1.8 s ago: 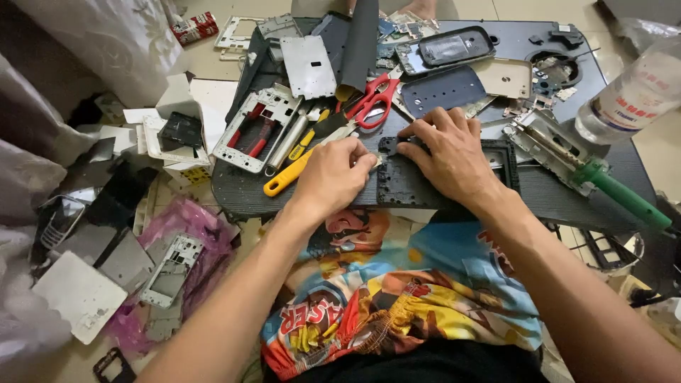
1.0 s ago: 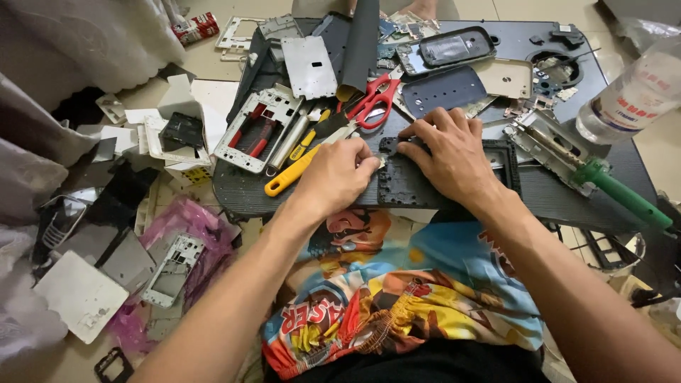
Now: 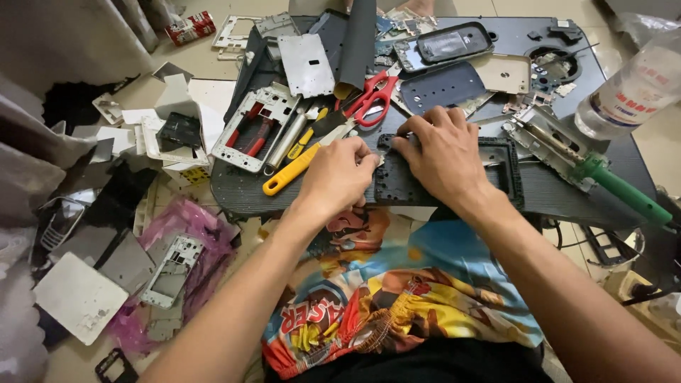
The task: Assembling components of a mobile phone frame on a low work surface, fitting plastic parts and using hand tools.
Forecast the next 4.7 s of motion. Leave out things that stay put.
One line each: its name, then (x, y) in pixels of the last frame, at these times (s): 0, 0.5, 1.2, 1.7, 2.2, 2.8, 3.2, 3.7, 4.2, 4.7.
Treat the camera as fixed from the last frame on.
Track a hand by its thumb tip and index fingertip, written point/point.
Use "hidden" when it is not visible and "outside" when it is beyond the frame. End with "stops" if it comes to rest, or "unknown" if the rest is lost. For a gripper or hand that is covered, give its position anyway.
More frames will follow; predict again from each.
black plastic phone frame: (447, 171) (446, 172) (447, 171) (446, 171) (457, 149) (453, 152) (456, 150) (453, 157) (448, 163) (452, 154)
small silver metal piece: (380, 160) (378, 157) (378, 165) (378, 165) (356, 133) (368, 138) (374, 141) (376, 146) (374, 140) (368, 121)
left hand: (372, 160)/(373, 169) (371, 160)/(371, 166) (369, 166)/(368, 175) (368, 165)/(367, 174) (352, 135)/(358, 142) (360, 142)/(365, 145) (371, 147)/(370, 150) (371, 150)/(372, 161) (373, 140)/(368, 147) (369, 127)/(369, 141)
right hand: (396, 142)/(405, 137) (391, 145)/(400, 135) (391, 142)/(403, 134) (390, 141)/(399, 133) (390, 113)/(406, 120) (384, 159)/(383, 128) (382, 160)/(383, 126) (386, 157)/(383, 127) (393, 150)/(394, 115) (384, 156)/(392, 123)

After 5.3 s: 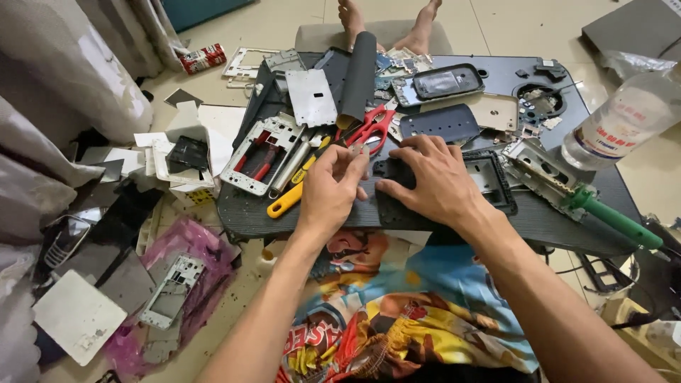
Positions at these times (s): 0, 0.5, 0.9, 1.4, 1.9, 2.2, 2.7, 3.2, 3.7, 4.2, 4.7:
black plastic phone frame: (447, 188) (438, 197) stops
small silver metal piece: (363, 150) (366, 157) (377, 183) (370, 189) (369, 191) (369, 194) (369, 195) (370, 198) (369, 198) (370, 198) (366, 192)
left hand: (366, 160)/(364, 171) (366, 166)/(368, 171) (371, 181)/(367, 187) (363, 195)/(361, 204) stops
right hand: (379, 184)/(392, 156) (378, 181)/(387, 163) (389, 176)/(388, 167) stops

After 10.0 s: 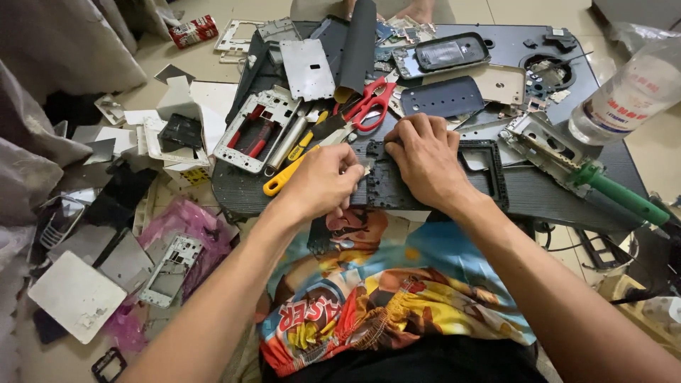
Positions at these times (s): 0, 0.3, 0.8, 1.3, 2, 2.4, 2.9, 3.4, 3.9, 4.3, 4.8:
small silver metal piece: (366, 170) (365, 170) (366, 170) (366, 165) (367, 158) (367, 152) (367, 153) (368, 160) (372, 163) stops
left hand: (360, 172)/(361, 183) (360, 173)/(359, 182) (356, 170)/(358, 179) (357, 168)/(358, 179) (361, 160)/(361, 172) (362, 157)/(363, 170) (362, 158)/(362, 170) (359, 162)/(360, 172) (363, 164)/(363, 170) (364, 171)/(360, 177) (363, 165)/(361, 171)
right hand: (386, 148)/(391, 142) (387, 147)/(391, 141) (387, 148)/(392, 142) (387, 148)/(392, 142) (548, 147)/(550, 127) (603, 189)/(614, 173) (596, 180)/(620, 148) (381, 150)/(381, 137) stops

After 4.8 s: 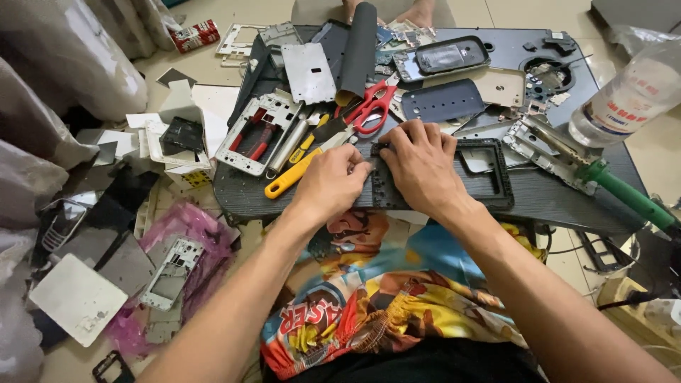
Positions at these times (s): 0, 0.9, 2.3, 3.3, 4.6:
small silver metal piece: (372, 167) (372, 171) (354, 144) (374, 171) (381, 169)
left hand: (365, 167)/(363, 173) (365, 178)/(361, 188) (353, 150)/(356, 159) (365, 174)/(366, 191) (372, 171)/(368, 189)
right hand: (382, 153)/(385, 144) (379, 152)/(383, 145) (388, 180)/(383, 157) (389, 153)/(395, 134) (399, 150)/(395, 137)

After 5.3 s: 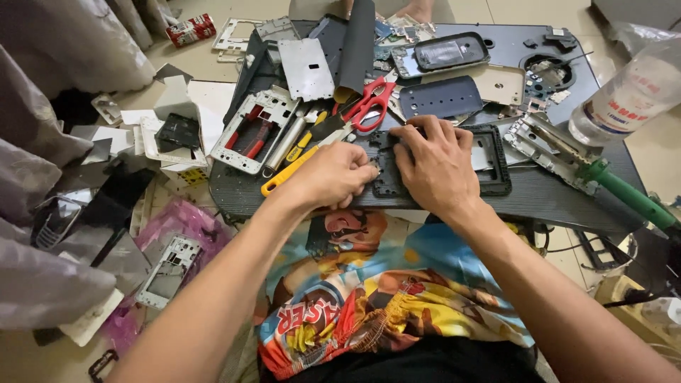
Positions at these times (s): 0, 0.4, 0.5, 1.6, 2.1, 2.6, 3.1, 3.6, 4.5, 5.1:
small silver metal piece: (377, 169) (378, 169) (378, 169) (378, 168) (379, 169) (373, 161) (375, 155) (373, 159) (366, 159) (362, 124)
left hand: (369, 170)/(364, 186) (368, 170)/(366, 185) (368, 171)/(366, 185) (370, 170)/(366, 185) (370, 170)/(367, 186) (369, 168)/(365, 184) (368, 154)/(373, 163) (360, 157)/(363, 171) (362, 162)/(360, 179) (359, 129)/(366, 136)
right hand: (398, 148)/(394, 135) (397, 147)/(395, 134) (397, 147)/(395, 135) (396, 148)/(395, 134) (397, 147)/(395, 133) (395, 148)/(393, 132) (392, 141)/(404, 115) (394, 136)/(403, 114) (390, 137)/(399, 114) (381, 150)/(393, 116)

